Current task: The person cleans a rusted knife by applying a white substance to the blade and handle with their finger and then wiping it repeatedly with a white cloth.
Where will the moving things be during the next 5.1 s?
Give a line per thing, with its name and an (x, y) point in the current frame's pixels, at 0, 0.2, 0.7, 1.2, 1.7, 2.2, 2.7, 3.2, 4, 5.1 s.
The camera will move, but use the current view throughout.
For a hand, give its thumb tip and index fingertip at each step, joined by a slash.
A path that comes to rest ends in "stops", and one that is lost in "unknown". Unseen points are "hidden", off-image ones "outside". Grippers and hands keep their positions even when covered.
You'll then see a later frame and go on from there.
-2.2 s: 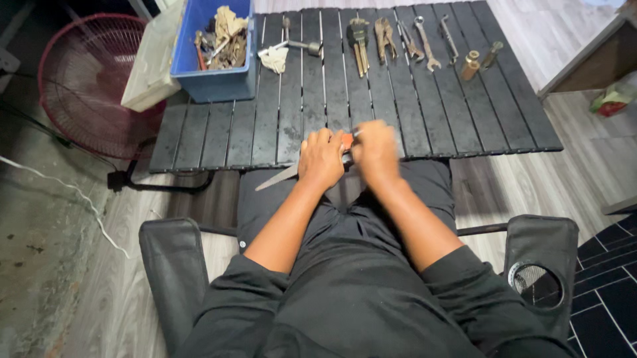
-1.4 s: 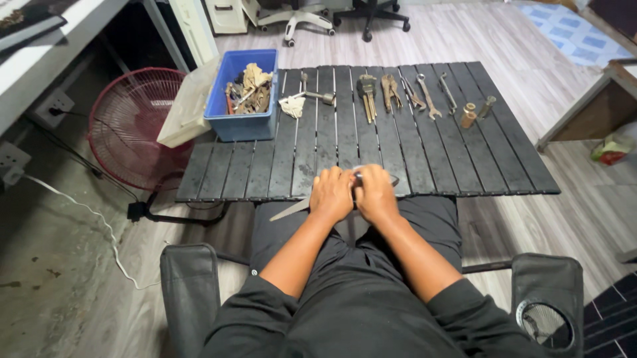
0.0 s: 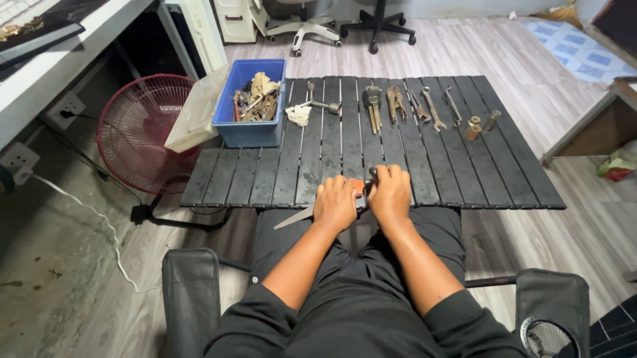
black-handled brush with white bristles: (372, 176) (364, 177) (360, 180) (355, 177) (376, 174) (358, 177) (374, 173) (364, 176) (369, 175) (358, 162)
left hand: (356, 193)/(353, 183) (356, 192)/(353, 183) (352, 193)/(351, 180) (351, 190)/(343, 164) (354, 190)/(356, 175) (353, 189)/(355, 175) (354, 190)/(355, 177) (353, 189)/(353, 175) (354, 191)/(350, 174) (339, 190)/(329, 156)
right hand: (377, 181)/(376, 171) (366, 181)/(364, 169) (359, 184)/(359, 174) (354, 182)/(353, 174) (381, 177)/(382, 171) (358, 183)/(358, 174) (380, 176)/(379, 169) (367, 181)/(365, 172) (371, 180)/(373, 170) (354, 171)/(358, 161)

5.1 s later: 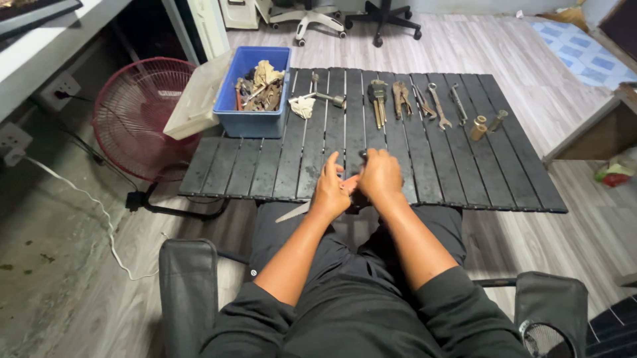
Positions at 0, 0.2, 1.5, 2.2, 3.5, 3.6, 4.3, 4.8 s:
black-handled brush with white bristles: (363, 159) (358, 161) (341, 169) (359, 161) (368, 163) (348, 171) (368, 158) (360, 165)
left hand: (342, 187)/(334, 152) (340, 184)/(335, 153) (356, 188)/(333, 151) (348, 183)/(332, 153) (337, 188)/(339, 156) (342, 184)/(337, 155) (338, 185)/(340, 156) (336, 184)/(342, 159)
right hand: (359, 168)/(364, 158) (352, 169)/(363, 162) (340, 175)/(345, 169) (351, 171)/(359, 158) (366, 169)/(369, 159) (347, 179)/(352, 171) (364, 167)/(372, 159) (359, 170)/(363, 157)

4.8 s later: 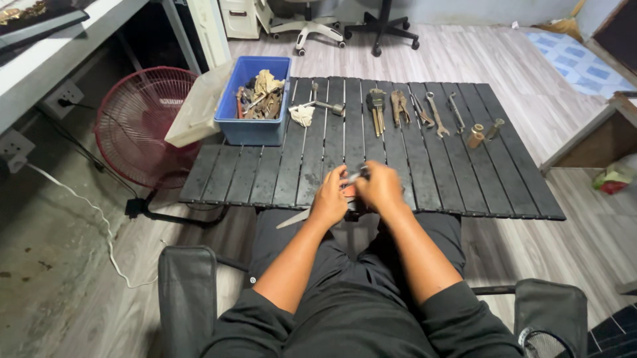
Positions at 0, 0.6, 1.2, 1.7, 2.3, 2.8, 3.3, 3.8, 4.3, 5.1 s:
rusty knife with orange and black handle: (348, 192) (349, 194) (350, 189) (349, 190) (347, 191) (344, 192) (343, 191) (351, 189) (361, 187) (373, 164)
black-handled brush with white bristles: (361, 173) (366, 176) (372, 177) (363, 175) (357, 166) (354, 164) (352, 170) (366, 174) (386, 172) (432, 140)
left hand: (337, 192)/(343, 167) (340, 193)/(346, 170) (339, 192)/(349, 170) (340, 193)/(345, 168) (337, 192)/(340, 164) (344, 189)/(333, 162) (336, 192)/(331, 158) (352, 192)/(350, 173) (363, 194)/(355, 191) (373, 175)/(377, 157)
right hand: (360, 178)/(364, 165) (364, 183)/(370, 171) (370, 179)/(377, 176) (362, 180)/(370, 172) (358, 174)/(363, 166) (348, 174)/(360, 169) (347, 180)/(355, 174) (365, 180)/(372, 168) (380, 172)/(389, 170) (422, 136)/(427, 133)

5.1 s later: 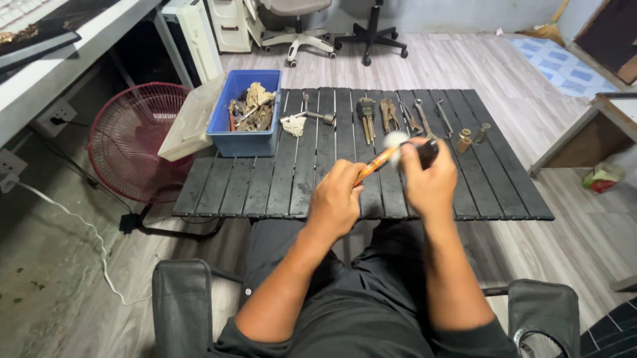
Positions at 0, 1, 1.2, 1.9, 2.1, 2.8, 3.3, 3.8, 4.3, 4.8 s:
rusty knife with orange and black handle: (360, 176) (355, 197) (357, 196) (351, 200) (353, 198) (345, 203) (356, 200) (354, 192) (352, 196) (346, 198)
black-handled brush with white bristles: (418, 151) (390, 169) (384, 171) (388, 174) (381, 174) (371, 183) (382, 178) (389, 170) (381, 166) (373, 172)
left hand: (361, 187)/(365, 168) (354, 181)/(359, 163) (354, 181)/(361, 164) (354, 181)/(365, 165) (355, 179)/(367, 165) (347, 171)/(354, 155) (353, 180)/(362, 163) (352, 165)/(358, 149) (346, 174)/(355, 158) (338, 167)/(349, 157)
right hand: (408, 147)/(412, 144) (377, 172)/(385, 161) (373, 172)/(379, 162) (378, 175)/(384, 165) (371, 177)/(377, 167) (361, 187)/(366, 179) (372, 180)/(378, 170) (377, 169)/(383, 161) (373, 170)/(377, 160) (362, 179)/(367, 169)

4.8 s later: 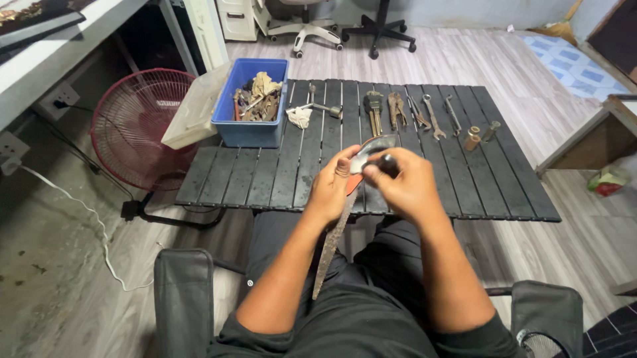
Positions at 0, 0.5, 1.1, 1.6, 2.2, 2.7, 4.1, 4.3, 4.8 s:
rusty knife with orange and black handle: (351, 189) (345, 171) (343, 170) (333, 147) (342, 190) (350, 196) (352, 191) stops
black-handled brush with white bristles: (380, 163) (426, 144) (403, 144) (366, 170) (361, 182) (392, 179) (367, 182) (388, 178) (370, 181)
left hand: (345, 157)/(356, 147) (348, 157)/(351, 140) (343, 153)/(347, 137) (339, 155)/(330, 135) (334, 184)/(318, 180) (343, 193)/(294, 182) (342, 202)/(342, 185) (341, 201)/(341, 184) (333, 203)/(347, 186)
right hand: (369, 170)/(374, 160) (421, 141)/(426, 135) (395, 142)/(401, 134) (353, 173)/(364, 160) (357, 186)/(360, 183) (386, 180)/(398, 179) (364, 191)/(372, 187) (386, 184)/(393, 180) (370, 186)/(377, 181)

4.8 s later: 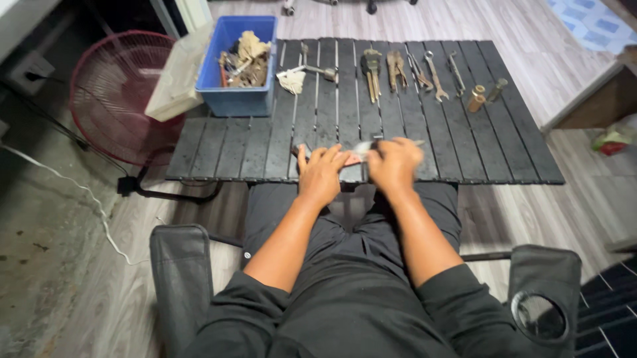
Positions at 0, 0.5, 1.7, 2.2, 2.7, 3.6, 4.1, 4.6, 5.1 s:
black-handled brush with white bristles: (372, 147) (405, 142) (402, 144) (364, 151) (362, 152) (398, 149) (365, 157) (400, 147) (377, 149)
left hand: (333, 171)/(348, 152) (337, 167)/(346, 152) (351, 167)/(338, 157) (342, 166)/(338, 159) stops
right hand: (372, 152)/(379, 147) (400, 144)/(412, 139) (397, 150)/(406, 150) (369, 157)/(373, 156) (372, 157)/(373, 150) (394, 158)/(396, 149) (373, 162)/(380, 160) (404, 153)/(403, 146) (384, 155)/(390, 154)

